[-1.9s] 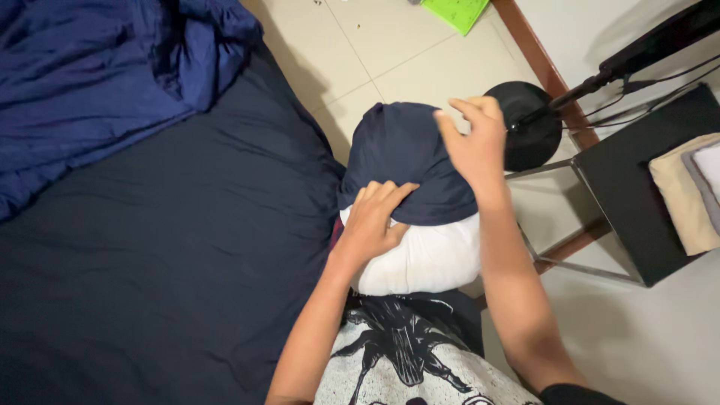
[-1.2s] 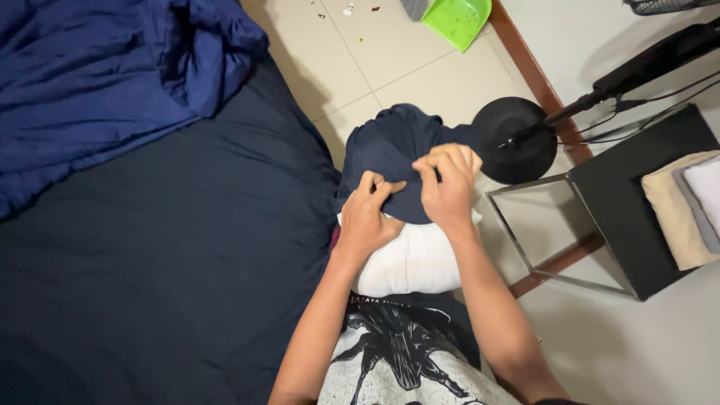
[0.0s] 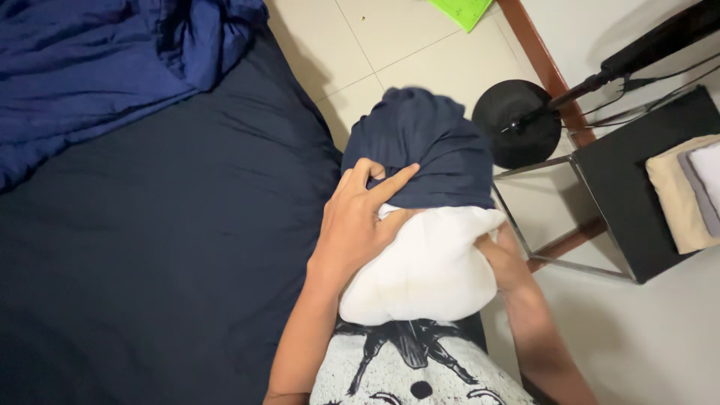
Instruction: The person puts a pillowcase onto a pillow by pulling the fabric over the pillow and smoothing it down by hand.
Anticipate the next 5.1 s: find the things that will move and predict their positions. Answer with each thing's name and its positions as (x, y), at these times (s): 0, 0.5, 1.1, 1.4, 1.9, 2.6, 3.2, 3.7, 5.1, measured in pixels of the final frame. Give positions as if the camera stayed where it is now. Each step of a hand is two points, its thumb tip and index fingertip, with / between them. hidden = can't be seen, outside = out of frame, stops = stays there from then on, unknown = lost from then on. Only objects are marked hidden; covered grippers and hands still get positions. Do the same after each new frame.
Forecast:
white pillow: (419, 261) (409, 229) (404, 234) (404, 237) (399, 248) (391, 267) (396, 232) (394, 232) (402, 223)
dark navy pillowcase: (420, 151) (414, 131) (406, 138) (418, 137) (415, 146) (404, 139) (393, 129) (396, 130) (418, 100)
left hand: (409, 215)/(413, 170) (396, 192)/(385, 167) (360, 201)/(356, 181) (385, 202)/(378, 186) (353, 199)/(353, 194) (332, 221)/(336, 222) (345, 211)/(340, 191) (360, 212)/(344, 197) (360, 183)/(354, 178)
right hand: (471, 226)/(467, 204) (452, 205)/(451, 194) (460, 216)/(496, 181) (401, 250)/(407, 188) (395, 238)/(419, 207) (430, 247)/(436, 230) (387, 214)/(408, 177) (404, 222)/(411, 178) (441, 219)/(467, 167)

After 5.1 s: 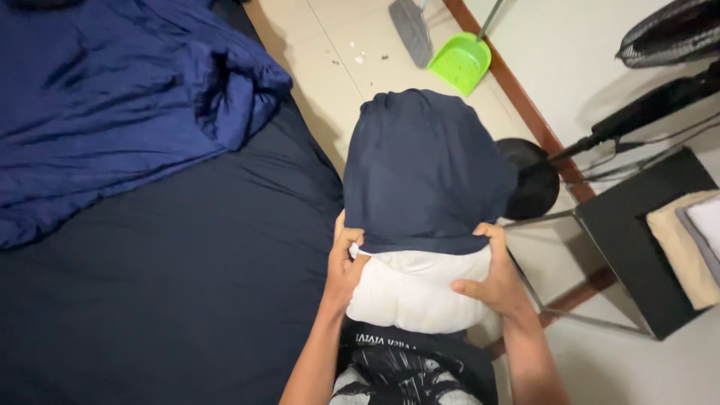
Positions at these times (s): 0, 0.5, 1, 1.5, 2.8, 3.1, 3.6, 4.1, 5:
white pillow: (414, 289) (415, 305) (413, 310) (411, 309) (390, 286) (399, 303) (401, 343) (420, 337) (412, 337)
dark navy pillowcase: (424, 172) (421, 166) (419, 183) (404, 188) (366, 176) (378, 190) (376, 220) (404, 217) (396, 210)
left hand: (372, 250)/(366, 245) (365, 254)/(357, 255) (364, 273)/(355, 269) (354, 274)/(346, 270) (337, 233)/(324, 238) (341, 257)/(344, 212) (356, 266)/(344, 221) (397, 212)/(391, 208) (377, 202)/(359, 201)
right hand: (453, 285)/(474, 233) (459, 305)/(485, 235) (454, 306)/(473, 247) (445, 280)/(456, 231) (411, 248)/(432, 232) (426, 269)/(442, 228) (418, 211)/(422, 191) (450, 186)/(449, 173) (423, 207)/(440, 170)

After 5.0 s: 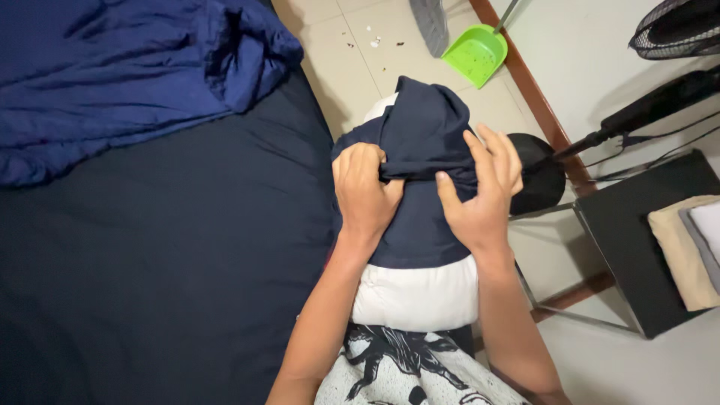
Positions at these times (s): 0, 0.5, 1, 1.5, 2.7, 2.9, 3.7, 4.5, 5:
white pillow: (416, 296) (413, 299) (409, 300) (417, 305) (390, 298) (388, 298) (382, 299) (376, 281) (376, 266)
dark navy pillowcase: (419, 174) (416, 174) (412, 172) (423, 175) (385, 181) (379, 186) (372, 185) (356, 169) (350, 170)
left hand: (400, 166)/(384, 160) (389, 172)/(378, 160) (375, 182)/(378, 154) (388, 190)/(384, 189) (330, 204)/(302, 183) (320, 206)/(282, 176) (298, 216)/(298, 222) (295, 267)/(282, 240) (306, 255)/(291, 264)
right hand: (444, 175)/(468, 137) (434, 187)/(451, 176) (435, 193)/(450, 166) (433, 197)/(450, 190) (402, 232)/(459, 184) (427, 225)/(466, 202) (393, 224)/(414, 214) (412, 226)/(433, 207) (377, 245)/(393, 224)

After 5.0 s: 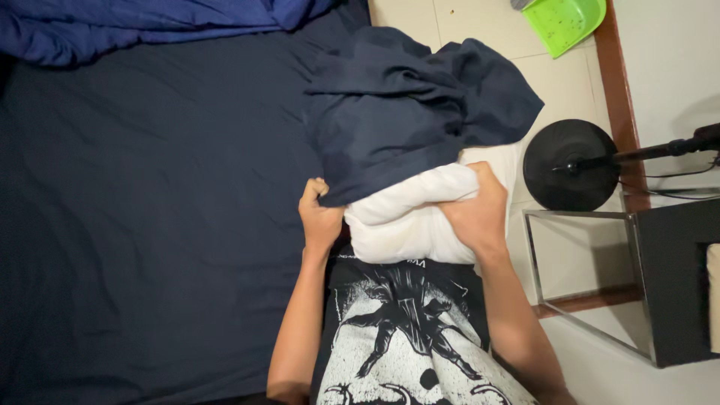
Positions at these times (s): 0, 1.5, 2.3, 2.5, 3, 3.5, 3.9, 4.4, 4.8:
white pillow: (419, 216) (404, 195) (398, 205) (397, 213) (393, 213) (391, 209) (393, 205) (402, 208) (403, 218)
dark navy pillowcase: (411, 110) (455, 106) (450, 105) (448, 106) (441, 109) (430, 106) (429, 102) (440, 99) (441, 108)
left hand: (346, 191)/(330, 197) (317, 190)/(302, 146) (357, 184)/(333, 127) (369, 175)/(326, 100) (385, 166)/(359, 114) (385, 154)/(354, 107) (371, 138)/(361, 108) (386, 139)/(377, 104) (367, 146)/(373, 124)
right hand: (427, 194)/(449, 176) (413, 251)/(447, 187) (404, 135)/(408, 99) (392, 142)/(400, 118) (408, 143)/(412, 128) (401, 134)/(407, 119) (413, 131)/(417, 121) (413, 122)/(416, 120) (391, 152)/(402, 138)

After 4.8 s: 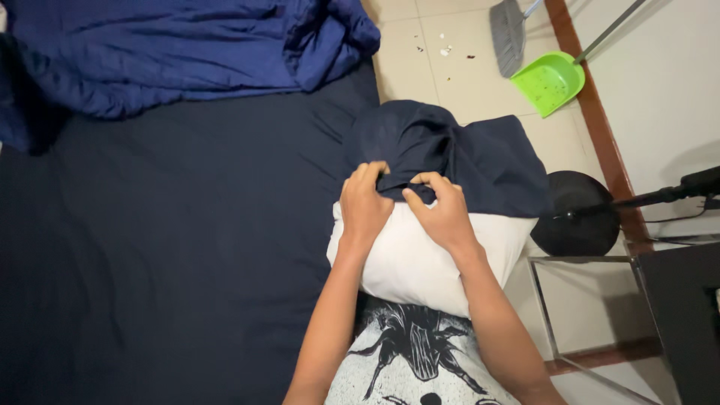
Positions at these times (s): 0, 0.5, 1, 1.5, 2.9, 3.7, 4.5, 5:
white pillow: (416, 253) (416, 254) (413, 253) (412, 253) (416, 249) (433, 239) (430, 231) (431, 232)
dark navy pillowcase: (448, 155) (445, 147) (444, 150) (440, 151) (433, 151) (405, 124) (389, 139) (394, 144)
left hand: (383, 188)/(388, 169) (373, 190)/(377, 178) (377, 191)/(383, 173) (375, 188)/(374, 175) (380, 186)/(374, 177) (392, 190)/(396, 164) (387, 184)/(381, 158) (392, 186)/(381, 168)
right hand: (404, 192)/(414, 181) (399, 193)/(409, 179) (398, 194)/(403, 176) (397, 196)/(406, 180) (446, 169)/(464, 153) (401, 117)/(391, 89) (434, 177)/(429, 160) (427, 178)/(431, 172)

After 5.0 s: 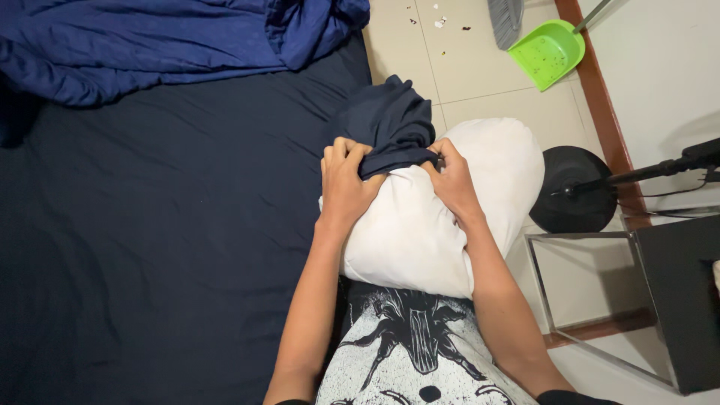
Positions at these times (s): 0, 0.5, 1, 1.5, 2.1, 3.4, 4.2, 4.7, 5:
white pillow: (425, 216) (425, 216) (425, 223) (425, 222) (427, 214) (420, 189) (423, 197) (430, 198) (435, 201)
dark navy pillowcase: (387, 126) (386, 124) (376, 123) (376, 120) (379, 116) (356, 119) (340, 123) (342, 123) (339, 128)
left hand: (385, 170)/(374, 151) (386, 170)/(368, 134) (387, 171)/(373, 147) (368, 168)/(362, 160) (357, 193)/(349, 173) (314, 193)/(317, 187) (345, 176)/(329, 153) (344, 169)/(333, 159) (344, 162)/(336, 152)
right hand: (421, 161)/(425, 155) (418, 164)/(418, 156) (411, 164)/(411, 131) (392, 197)/(424, 159) (408, 169)/(426, 164) (390, 193)/(403, 174) (370, 220)/(374, 165) (386, 200)/(386, 158) (369, 216)/(368, 169)

